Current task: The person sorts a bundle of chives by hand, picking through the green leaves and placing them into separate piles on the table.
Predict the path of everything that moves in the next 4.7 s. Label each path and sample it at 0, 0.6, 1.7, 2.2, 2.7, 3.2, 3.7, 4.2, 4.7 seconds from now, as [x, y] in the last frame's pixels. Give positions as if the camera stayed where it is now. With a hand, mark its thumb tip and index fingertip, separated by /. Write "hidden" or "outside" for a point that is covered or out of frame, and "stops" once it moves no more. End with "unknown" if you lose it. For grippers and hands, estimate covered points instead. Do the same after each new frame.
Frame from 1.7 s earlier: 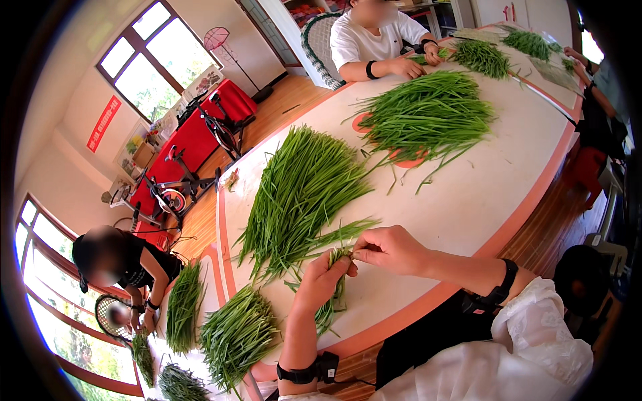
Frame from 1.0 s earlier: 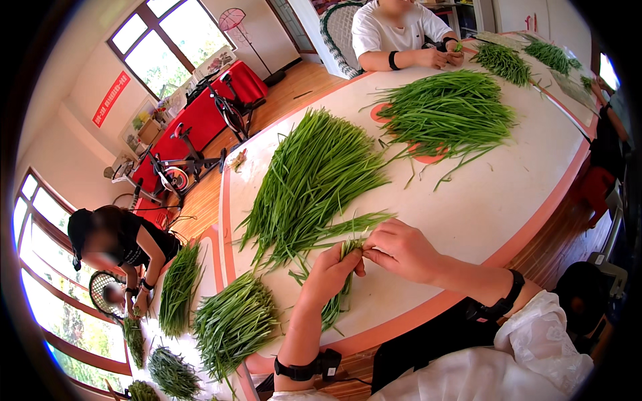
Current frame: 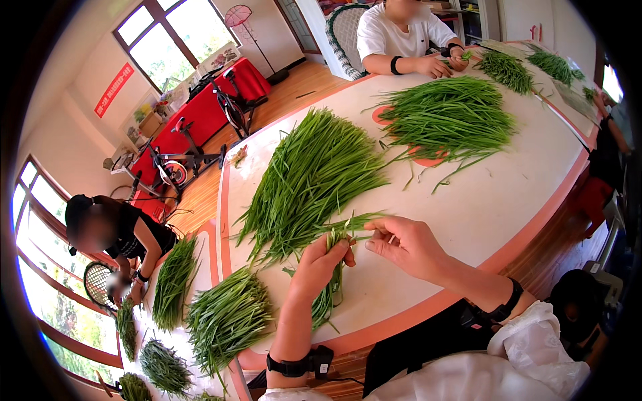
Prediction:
small bunch of green chives: [332, 273] [331, 280] [165, 284] [228, 298] hidden hidden hidden hidden hidden
small bunch of green chives: hidden hidden hidden hidden hidden [360, 238] [358, 248] [337, 242] [354, 248]
left hand: [345, 240]/[351, 246] [339, 243]/[346, 247] [187, 265]/[185, 262] [249, 283]/[245, 274] [273, 290]/[274, 282] [364, 252]/[365, 245] [385, 245]/[387, 231] [347, 221]/[349, 215] [376, 238]/[381, 236]
right hand: [370, 250]/[369, 239] [359, 240]/[362, 239] [358, 268]/[363, 267] [365, 269]/[369, 267] [363, 272]/[367, 269] [399, 233]/[398, 225] [387, 236]/[390, 231] [397, 214]/[398, 210] [383, 236]/[381, 227]

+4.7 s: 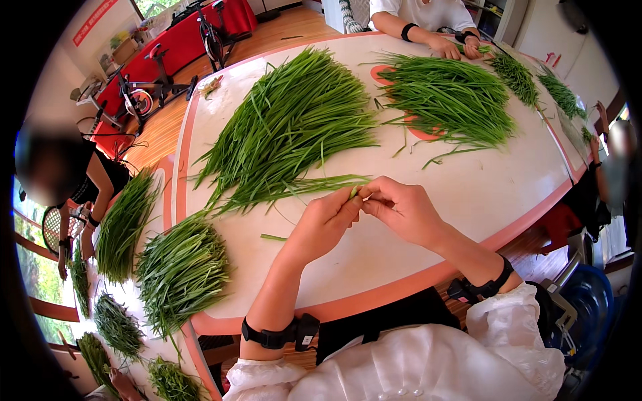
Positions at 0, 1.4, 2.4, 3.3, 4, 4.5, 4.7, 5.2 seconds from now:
small bunch of green chives: [331, 211] [314, 205] [318, 211] [319, 207] [318, 210] [322, 215] [322, 215] [323, 221]
left hand: [358, 204]/[362, 202] [333, 179]/[337, 179] [347, 191]/[346, 193] [347, 186]/[353, 195] [345, 191]/[351, 195] [348, 199]/[347, 203] [346, 199]/[343, 202] [347, 193]/[352, 205]
right hand: [366, 204]/[366, 194] [370, 191]/[372, 184] [365, 211]/[370, 205] [373, 120]/[374, 113] [384, 147]/[384, 152] [363, 202]/[364, 195] [365, 198]/[366, 194] [362, 195]/[362, 190]

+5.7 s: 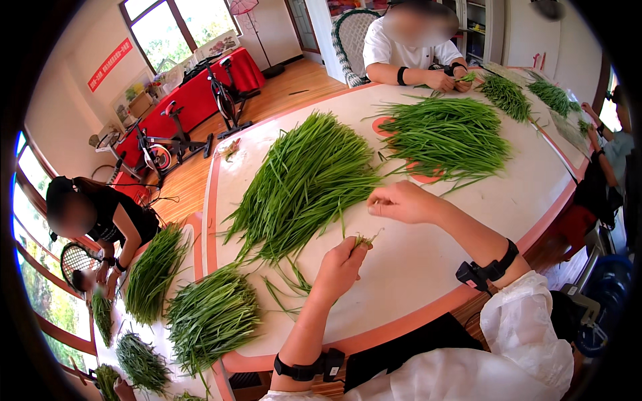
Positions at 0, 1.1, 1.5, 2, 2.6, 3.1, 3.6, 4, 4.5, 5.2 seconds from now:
small bunch of green chives: [346, 263] [348, 261] [351, 260] [349, 262] [352, 267] [355, 277] [354, 285] [348, 280] [345, 283] [348, 290]
left hand: [364, 246]/[368, 250] [369, 244]/[372, 249] [370, 244]/[374, 249] [369, 243]/[374, 249] [373, 243]/[379, 249] [374, 243]/[381, 250] [375, 253]/[385, 261] [368, 242]/[375, 243] [371, 245]/[374, 249] [375, 248]/[382, 254]
right hand: [375, 213]/[376, 206] [388, 178]/[387, 172] [377, 181]/[378, 175] [393, 180]/[395, 175] [415, 183]/[417, 179] [387, 254]/[381, 239] [386, 251]/[380, 244] [391, 212]/[391, 210] [388, 260]/[389, 257] [383, 245]/[391, 241]

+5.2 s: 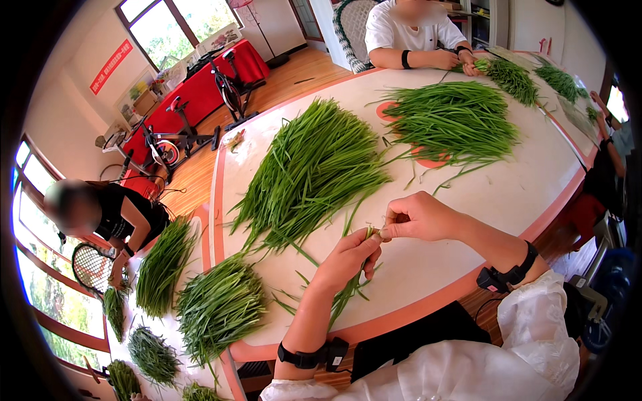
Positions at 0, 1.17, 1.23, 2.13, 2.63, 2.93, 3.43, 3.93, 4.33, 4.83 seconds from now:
left hand: [378, 235]/[385, 242] [373, 230]/[376, 242] [372, 230]/[375, 243] [374, 231]/[377, 241] [372, 229]/[376, 235] [370, 226]/[378, 230] [370, 226]/[375, 231] [371, 230]/[374, 234] [376, 233]/[377, 229] [375, 231]/[375, 237]
right hand: [386, 233]/[394, 228] [395, 180]/[393, 178] [392, 183]/[390, 181] [378, 227]/[373, 216] [396, 174]/[397, 169] [400, 178]/[401, 173] [388, 230]/[389, 222] [394, 213]/[393, 213] [392, 241]/[391, 237] [385, 224]/[390, 220]

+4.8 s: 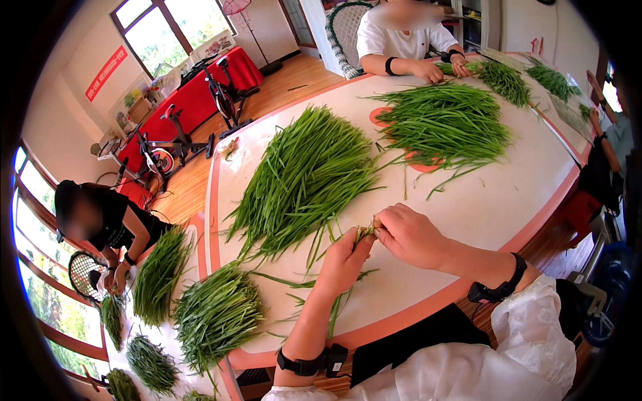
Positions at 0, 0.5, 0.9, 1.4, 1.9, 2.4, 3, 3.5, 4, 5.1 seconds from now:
small bunch of green chives: [347, 276] [332, 261] [321, 266] [313, 268] [343, 274] [349, 279] [346, 283] [349, 302] [365, 298] [177, 362]
left hand: [369, 237]/[370, 242] [325, 220]/[337, 219] [301, 224]/[313, 220] [286, 225]/[300, 217] [345, 232]/[356, 234] [362, 235]/[371, 240] [365, 239]/[372, 238] [383, 251]/[383, 260] [406, 256]/[397, 267] [160, 319]/[167, 308]
right hand: [380, 230]/[384, 225] [388, 258]/[398, 259] [359, 238]/[355, 224] [380, 236]/[379, 228] [394, 252]/[397, 250] [393, 234]/[390, 231] [406, 241]/[398, 234] [397, 254]/[393, 246] [421, 249]/[423, 246] [385, 360]/[380, 354]

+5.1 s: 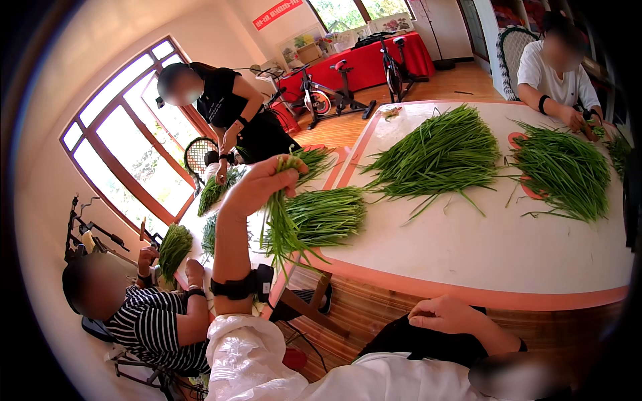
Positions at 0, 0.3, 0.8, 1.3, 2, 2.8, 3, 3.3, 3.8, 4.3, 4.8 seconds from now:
small bunch of green chives: [280, 209] [263, 181] [323, 209] hidden hidden hidden hidden hidden hidden hidden hidden
few chive stalks: hidden hidden hidden hidden hidden hidden hidden hidden [456, 188] [436, 223] [432, 228]
left hand: [295, 173]/[304, 171] [289, 154]/[291, 152] [345, 198]/[344, 193] [362, 197]/[351, 184] [461, 220]/[463, 221] [440, 185]/[448, 187] [454, 202]/[460, 202] [455, 207]/[458, 217] [447, 193]/[453, 204] [461, 213]/[460, 228] [455, 200]/[463, 213]
right hand: [415, 321]/[414, 318] [415, 325]/[413, 320] [417, 327]/[416, 323] [412, 334]/[414, 328] [423, 276]/[429, 272] [478, 198]/[482, 195] [458, 222]/[462, 217] [480, 190]/[483, 185] [484, 207]/[488, 207] [462, 224]/[472, 222] [496, 180]/[497, 176]

